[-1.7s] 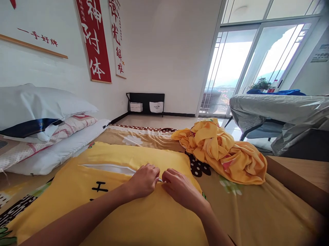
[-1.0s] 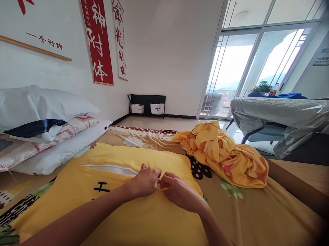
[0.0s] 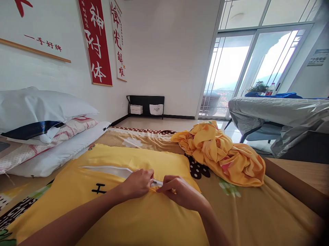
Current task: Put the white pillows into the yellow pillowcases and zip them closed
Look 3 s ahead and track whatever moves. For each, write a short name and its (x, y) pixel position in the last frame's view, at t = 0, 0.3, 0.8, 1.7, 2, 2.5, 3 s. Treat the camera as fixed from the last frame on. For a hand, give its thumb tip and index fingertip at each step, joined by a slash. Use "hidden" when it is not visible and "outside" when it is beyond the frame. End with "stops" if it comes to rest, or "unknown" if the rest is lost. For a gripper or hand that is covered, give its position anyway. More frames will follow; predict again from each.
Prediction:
yellow pillow with rabbit print: (131, 197) (131, 198) (132, 197) (129, 193) (122, 187) (112, 186) (109, 187)
left hand: (151, 179)/(150, 183) (148, 178)/(147, 183) (139, 176)/(139, 180) (115, 169)/(111, 173) (90, 166)/(86, 170) (76, 165)/(76, 170) (71, 165)/(78, 164)
right hand: (166, 192)/(154, 193) (166, 192)/(155, 192) (165, 192)/(155, 194) (163, 190)/(155, 195) (159, 191)/(156, 197) unknown

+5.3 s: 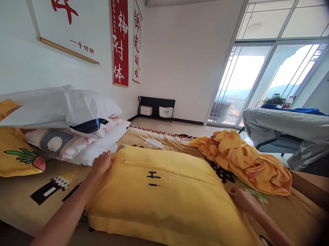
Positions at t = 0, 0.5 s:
left hand: (113, 158)/(112, 158) (165, 151)/(162, 149)
right hand: (229, 189)/(230, 192) (171, 152)/(170, 151)

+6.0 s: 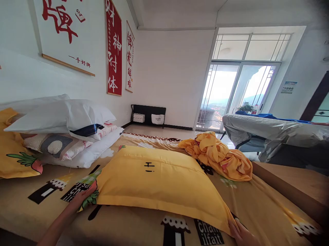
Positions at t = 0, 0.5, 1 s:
left hand: (97, 187)/(98, 191) (102, 192)/(95, 199) (128, 149)/(126, 136)

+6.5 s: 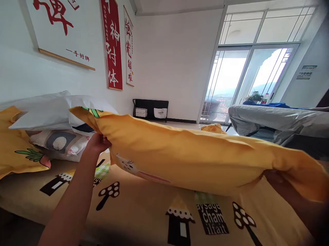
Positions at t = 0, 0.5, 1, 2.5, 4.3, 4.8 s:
yellow pillow with rabbit print: hidden (168, 171) (167, 175) (168, 175) (167, 173) (165, 188)

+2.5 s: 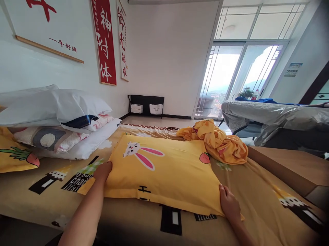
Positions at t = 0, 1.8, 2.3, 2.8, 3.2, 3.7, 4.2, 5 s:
yellow pillow with rabbit print: (162, 169) (160, 167) (159, 181) (160, 182) (153, 178) (160, 184) (155, 182) (156, 184)
right hand: (220, 185)/(217, 188) (222, 186)/(219, 189) (228, 199)/(224, 201) (188, 158)/(190, 153) (156, 146)/(157, 149) unknown

